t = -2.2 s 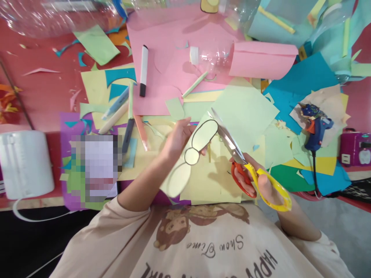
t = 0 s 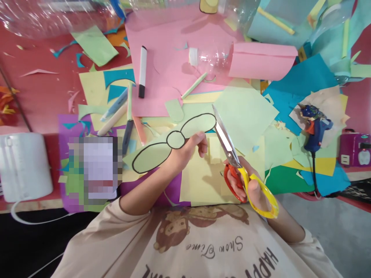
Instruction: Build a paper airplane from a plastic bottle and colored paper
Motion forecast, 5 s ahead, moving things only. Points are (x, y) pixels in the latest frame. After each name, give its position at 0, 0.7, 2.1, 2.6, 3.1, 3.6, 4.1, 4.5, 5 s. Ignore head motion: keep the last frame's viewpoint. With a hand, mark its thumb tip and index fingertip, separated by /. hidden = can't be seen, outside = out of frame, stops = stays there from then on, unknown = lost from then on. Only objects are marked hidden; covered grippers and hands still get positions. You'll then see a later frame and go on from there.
scissors with yellow and red handles: (235, 161) (242, 161) hidden (236, 161) (236, 160) (238, 163) (239, 163) (241, 164) (242, 166)
light green paper propeller with black outline: (176, 140) (171, 131) (169, 122) (170, 123) (171, 123) (177, 116) (178, 117) (181, 115) (184, 116)
left hand: (204, 132)/(205, 149) (200, 132)/(201, 146) (201, 130)/(205, 141) (203, 132)/(205, 144) (205, 133)/(205, 146) (204, 134)/(205, 147) (204, 134)/(206, 147) (205, 135)/(206, 141) (203, 129)/(206, 141)

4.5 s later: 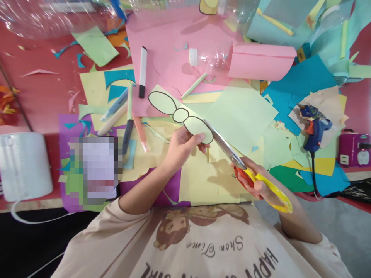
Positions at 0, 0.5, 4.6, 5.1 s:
light green paper propeller with black outline: (181, 115) (184, 116) (194, 120) (195, 123)
left hand: (205, 135)/(205, 140) (203, 129)/(206, 140) (203, 132)/(191, 146) (200, 130)/(184, 146)
right hand: (258, 185)/(230, 168) (251, 187)/(231, 169) (246, 192)/(233, 173) (270, 199)/(235, 179)

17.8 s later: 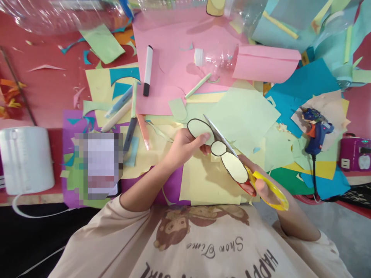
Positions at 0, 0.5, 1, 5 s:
light green paper propeller with black outline: (219, 148) (217, 150) (214, 152) (201, 157)

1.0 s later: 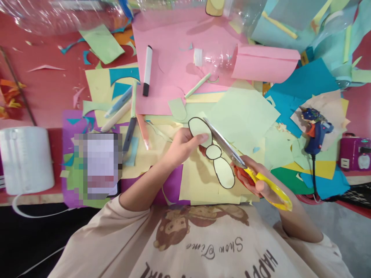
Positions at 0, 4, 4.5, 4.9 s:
scissors with yellow and red handles: (241, 162) (242, 163) (245, 165) (248, 166)
light green paper propeller with black outline: (214, 152) (200, 157) (196, 160) (195, 162)
right hand: (262, 186)/(230, 167) (262, 185)/(233, 170) (264, 186)/(238, 172) (265, 187)/(239, 174)

